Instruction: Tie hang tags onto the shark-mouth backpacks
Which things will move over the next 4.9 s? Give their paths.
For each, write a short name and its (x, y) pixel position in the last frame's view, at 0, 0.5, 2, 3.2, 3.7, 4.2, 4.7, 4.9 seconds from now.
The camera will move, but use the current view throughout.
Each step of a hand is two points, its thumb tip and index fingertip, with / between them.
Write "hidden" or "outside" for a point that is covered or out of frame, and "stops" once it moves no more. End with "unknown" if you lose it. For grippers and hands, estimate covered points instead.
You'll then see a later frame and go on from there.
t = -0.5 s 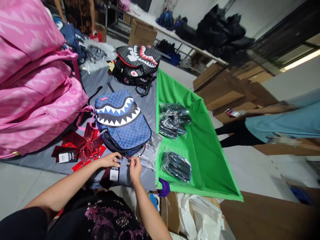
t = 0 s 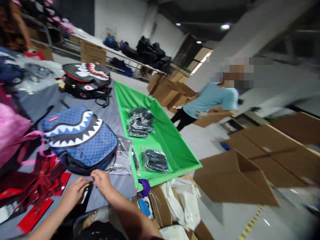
dark red hang tag with white label: (84, 198) (89, 193) hidden (78, 201) (78, 202) (78, 201) (79, 205) (79, 207)
left hand: (87, 186)/(89, 186) (91, 181)/(93, 182) (89, 181)/(91, 182) (88, 187)/(90, 188) (90, 189)/(90, 190) (92, 187)/(91, 188) (91, 185)/(90, 188) (88, 185)/(89, 187)
right hand: (93, 174)/(93, 172) (94, 177)/(92, 180) (93, 178)/(93, 181) (92, 181)/(93, 186) (93, 182)/(94, 186) (93, 181)/(94, 186) stops

